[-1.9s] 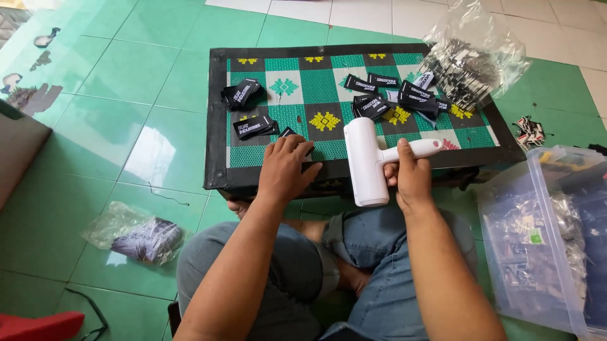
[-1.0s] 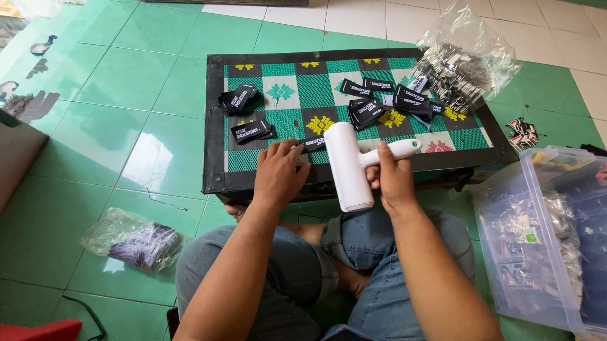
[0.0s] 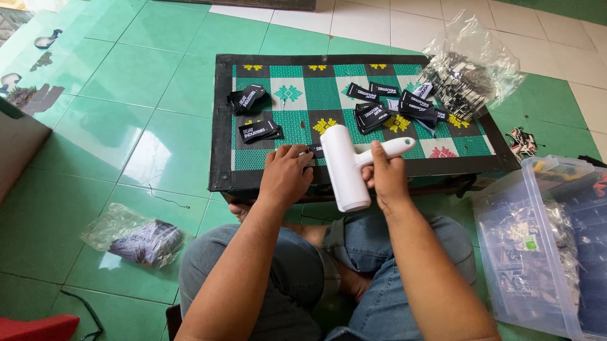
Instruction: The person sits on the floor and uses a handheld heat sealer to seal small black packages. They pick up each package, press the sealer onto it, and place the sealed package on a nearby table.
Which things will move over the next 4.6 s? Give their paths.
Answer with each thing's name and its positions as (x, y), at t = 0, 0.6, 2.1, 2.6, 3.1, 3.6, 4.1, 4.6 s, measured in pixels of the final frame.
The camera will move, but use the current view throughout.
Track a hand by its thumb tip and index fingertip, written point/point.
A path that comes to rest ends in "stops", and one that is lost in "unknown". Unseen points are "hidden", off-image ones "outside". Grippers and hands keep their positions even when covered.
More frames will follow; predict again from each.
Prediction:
white handheld roller: (352, 167) (361, 168) (355, 167) (384, 156) (390, 158) (389, 159) (387, 161) (346, 167)
black printed label with white back: (318, 152) (319, 150) (317, 150) (340, 165) (324, 153) (321, 143) (320, 146) (314, 156)
left hand: (309, 169)/(311, 155) (309, 169)/(311, 155) (310, 169)/(311, 157) (341, 193)/(333, 175) (319, 157)/(313, 139) (303, 156)/(306, 139) (310, 150)/(310, 136) (308, 162)/(308, 157)
right hand: (374, 143)/(366, 162) (382, 143)/(375, 164) (375, 144)/(367, 163) (417, 141)/(403, 158) (425, 143)/(409, 161) (424, 145)/(408, 164) (422, 148)/(407, 166) (369, 143)/(361, 162)

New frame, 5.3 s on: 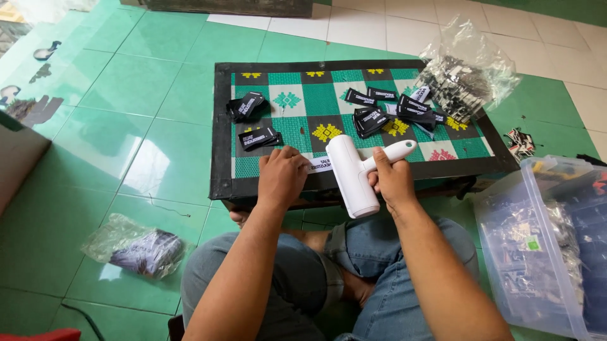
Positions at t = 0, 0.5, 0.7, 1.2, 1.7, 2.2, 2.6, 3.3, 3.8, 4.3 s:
white handheld roller: (359, 173) (347, 179) (356, 178) (344, 178) (360, 174) (360, 174) (379, 175) (342, 177) (355, 174) (363, 171)
black printed label with white back: (319, 165) (314, 165) (316, 164) (312, 163) (320, 164) (318, 164) (303, 160) (309, 161) (315, 162) (320, 161)
left hand: (307, 170)/(306, 167) (304, 167)/(305, 163) (305, 168)/(305, 164) (305, 168)/(306, 163) (305, 168)/(305, 163) (306, 169)/(302, 166) (299, 165)/(298, 158) (311, 176)/(310, 167) (313, 183)/(307, 166) (312, 186)/(308, 165)
right hand: (377, 148)/(370, 172) (366, 155)/(358, 177) (375, 153)/(365, 178) (361, 153)/(354, 178) (382, 152)/(371, 177) (378, 152)/(368, 170) (409, 157)/(395, 176) (364, 157)/(354, 179) (373, 149)/(364, 175) (383, 149)/(372, 173)

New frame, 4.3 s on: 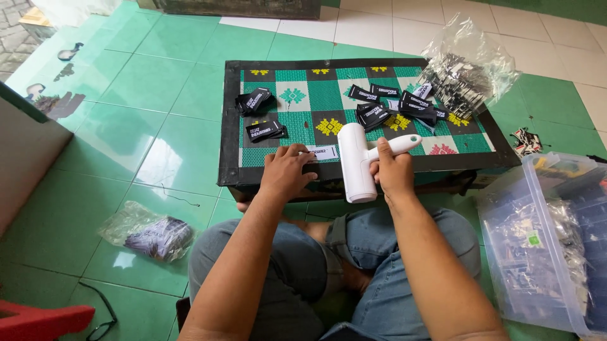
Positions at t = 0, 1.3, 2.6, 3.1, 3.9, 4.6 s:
white handheld roller: (363, 161) (349, 162) (364, 160) (386, 146) (391, 143) (421, 129)
black printed label with white back: (322, 152) (312, 154) (322, 149) (316, 176) (262, 124) (261, 125)
left hand: (314, 176)/(311, 156) (317, 177)/(313, 156) (323, 167)/(320, 152) (301, 175)/(305, 170) (266, 134)/(264, 116) (378, 114)/(368, 96)
right hand: (382, 139)/(372, 163) (365, 139)/(358, 169) (378, 137)/(373, 163) (415, 128)/(404, 143) (426, 129)/(412, 146) (461, 127)/(437, 146)

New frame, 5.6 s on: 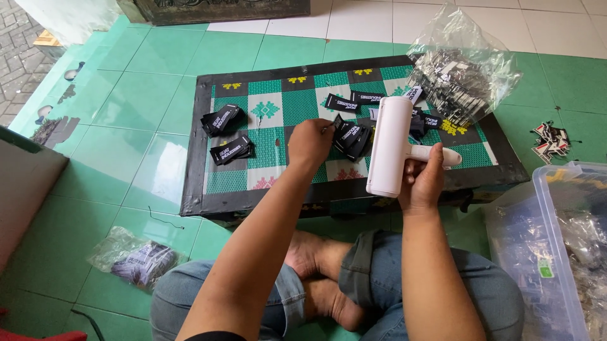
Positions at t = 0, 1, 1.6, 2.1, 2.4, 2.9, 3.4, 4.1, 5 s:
white handheld roller: (396, 148) (382, 153) (379, 165) (306, 189) (313, 190) (303, 188) (325, 185) stops
black printed label with white back: (338, 124) (288, 169) (269, 169) (244, 170) (250, 171) (249, 172) (253, 170) (253, 170) (238, 175)
left hand: (330, 129)/(331, 124) (288, 185)/(283, 170) (283, 190)/(280, 174) (272, 189)/(274, 176) (270, 190)/(274, 178) (270, 190)/(273, 177) (271, 189)/(273, 177) (270, 188)/(272, 177) (275, 195)/(262, 171)
right hand: (442, 144)/(417, 164) (424, 143)/(404, 157) (416, 150)/(396, 168) (327, 168)/(322, 181) (331, 167)/(326, 188) (322, 165)/(316, 187) (347, 162)/(341, 182) (345, 160)/(339, 181) (349, 165)/(342, 180)

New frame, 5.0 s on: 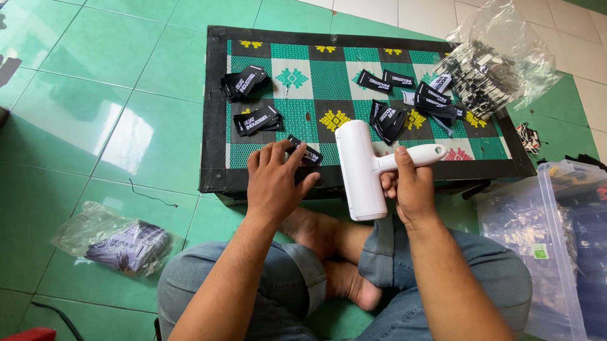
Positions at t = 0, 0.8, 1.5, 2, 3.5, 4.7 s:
white handheld roller: (369, 169) (339, 172) (341, 171) (345, 174) (367, 171) (345, 180)
black printed label with white back: (303, 151) (300, 151) (301, 152) (303, 152) (311, 165) (306, 162)
left hand: (315, 176)/(302, 148) (300, 169)/(302, 157) (299, 168)/(303, 160) (298, 169)/(303, 159) (295, 155)/(293, 143) (303, 175)/(304, 165)
right hand: (401, 149)/(388, 164) (364, 150)/(353, 169) (364, 143)/(358, 165) (370, 151)/(359, 172) (400, 151)/(389, 167) (369, 158)/(359, 169)

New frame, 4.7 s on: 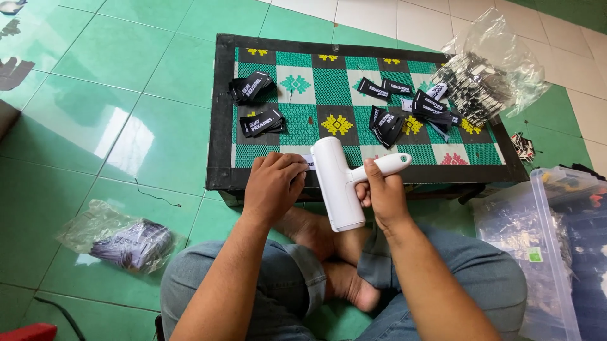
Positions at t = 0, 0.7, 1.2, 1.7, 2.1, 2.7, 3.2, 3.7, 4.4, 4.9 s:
white handheld roller: (345, 181) (349, 181) (342, 184) (371, 176) (365, 178) (348, 180) (331, 178) (333, 176) (334, 176) (344, 173)
black printed label with white back: (308, 163) (310, 163) (304, 160) (308, 155) (297, 154) (299, 155) (294, 155) (296, 156) stops
left hand: (306, 176)/(306, 166) (307, 175)/(305, 166) (306, 177)/(306, 167) (309, 177)/(309, 169) (308, 173)/(305, 165) (299, 170)/(297, 161) stops
right hand: (369, 160)/(359, 171) (373, 158)/(361, 170) (366, 162)/(360, 164) (398, 155)/(387, 170) (394, 157)/(383, 172) (378, 160)/(368, 167) (355, 158)/(346, 173) (358, 152)/(349, 174) (359, 153)/(351, 172) (371, 150)/(362, 168)

